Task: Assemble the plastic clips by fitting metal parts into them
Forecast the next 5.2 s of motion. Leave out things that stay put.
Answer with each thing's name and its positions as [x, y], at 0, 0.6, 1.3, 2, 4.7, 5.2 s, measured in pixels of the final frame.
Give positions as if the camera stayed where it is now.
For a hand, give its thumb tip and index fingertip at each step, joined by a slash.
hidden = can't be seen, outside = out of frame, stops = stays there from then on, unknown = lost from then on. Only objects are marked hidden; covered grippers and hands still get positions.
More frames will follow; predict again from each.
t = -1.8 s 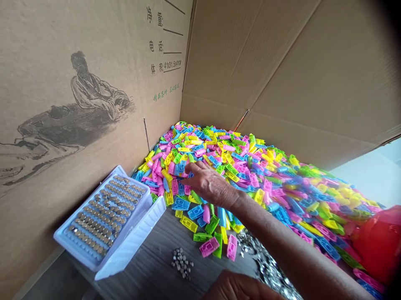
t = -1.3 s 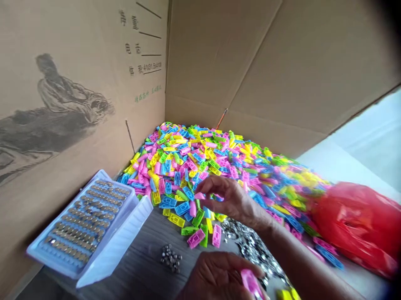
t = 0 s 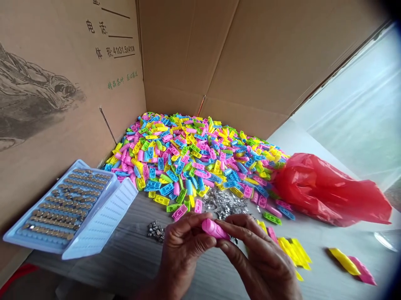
pink plastic shell with metal parts inside: [214, 232] [211, 233] [218, 227] [226, 226] [347, 257] [340, 255]
pink plastic cover shell: [215, 228] [212, 231] [219, 225] [227, 224] [347, 255] [340, 254]
left hand: [216, 239]/[209, 218] [215, 239]/[210, 224] [218, 228]/[211, 217] [222, 247]/[236, 234] [283, 296]/[264, 282] [233, 273]/[231, 285]
right hand: [219, 240]/[212, 224] [214, 246]/[205, 222] [220, 237]/[215, 210] [242, 231]/[233, 223] [357, 263]/[352, 267] [219, 216]/[219, 225]

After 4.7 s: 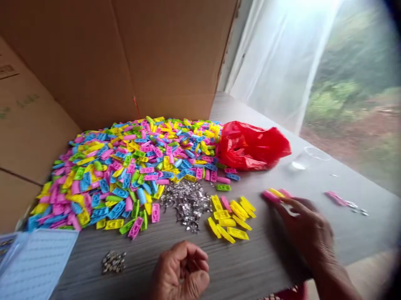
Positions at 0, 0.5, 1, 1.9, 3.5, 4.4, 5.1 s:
open pink plastic shell: [155, 212] [155, 212] [155, 212] [155, 219] [161, 253] [149, 235] [147, 238]
left hand: [209, 273]/[207, 263] [179, 272]/[180, 286] [147, 252]/[149, 249] [141, 246]/[138, 235] [155, 253]/[162, 242] [149, 231]/[153, 223] unknown
right hand: [276, 200]/[278, 203] [162, 221]/[165, 228] [164, 217]/[168, 227] [159, 219]/[156, 221] [183, 243]/[176, 234] [198, 227]/[202, 237] [197, 220]/[197, 230]

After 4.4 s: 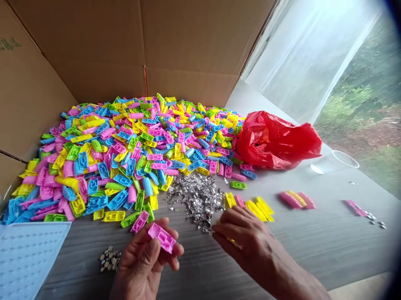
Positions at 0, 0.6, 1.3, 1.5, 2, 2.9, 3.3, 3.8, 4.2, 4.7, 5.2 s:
open pink plastic shell: [162, 238] [160, 244] [157, 252] [157, 253] [161, 250] [161, 248] [158, 247] [162, 246] [178, 253] hidden hidden
small metal spring contact: hidden hidden [188, 243] [183, 248] [174, 246] hidden hidden hidden hidden hidden hidden
right hand: [216, 228]/[219, 240] [213, 219]/[214, 231] [196, 251]/[191, 247] [187, 249]/[183, 252] [179, 246]/[175, 252] [183, 256]/[163, 257] [175, 262]/[168, 258] [173, 253]/[164, 250] [187, 254]/[179, 253] [138, 259]/[139, 271] [123, 256]/[135, 266]

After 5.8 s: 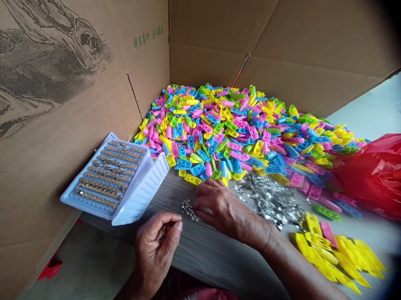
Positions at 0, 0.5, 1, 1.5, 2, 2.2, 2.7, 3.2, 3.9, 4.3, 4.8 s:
right hand: [196, 208]/[201, 217] [202, 201]/[205, 210] [200, 204]/[207, 215] [201, 208]/[208, 218] [199, 213]/[200, 219] [200, 212]/[201, 218] [203, 215]/[207, 221] [205, 217]/[211, 225] [208, 214]/[213, 223] [205, 216]/[213, 226] [205, 218]/[210, 227]

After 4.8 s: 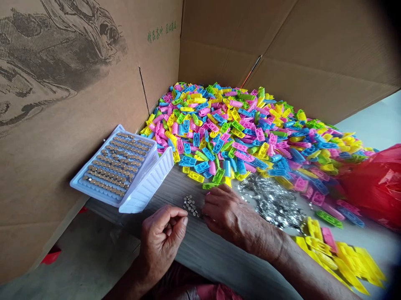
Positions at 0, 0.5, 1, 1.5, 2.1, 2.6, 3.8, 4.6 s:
small stack of button cells: hidden [218, 223] [267, 266] [299, 283] [283, 261] [275, 255] [272, 270] hidden
left hand: [183, 219]/[187, 221] [194, 220]/[198, 219] [274, 265]/[261, 275] [305, 281]/[281, 279] [285, 254]/[267, 258] [279, 250]/[269, 255] [271, 265]/[251, 264] [232, 231]/[259, 204]
right hand: [206, 214]/[211, 223] [221, 222]/[220, 231] [266, 263]/[265, 270] [304, 292]/[284, 269] [288, 261]/[279, 254] [276, 254]/[277, 244] [280, 271]/[271, 272] [254, 227]/[246, 227]

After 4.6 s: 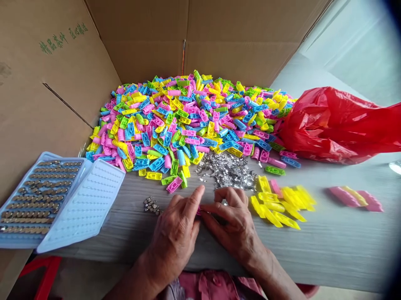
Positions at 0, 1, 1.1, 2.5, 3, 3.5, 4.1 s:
open pink plastic shell: [198, 212] [204, 225] [203, 228] hidden [204, 230] [202, 230] [207, 231]
left hand: [191, 219]/[204, 186] [199, 229]/[214, 197] [202, 231]/[215, 199] [211, 230]/[214, 215] [211, 231]/[212, 213] stops
right hand: [206, 208]/[199, 211] [214, 229]/[209, 229] [215, 231]/[210, 231] [208, 231]/[198, 227] [207, 243]/[194, 221] [207, 239]/[197, 225] [215, 241]/[204, 224]

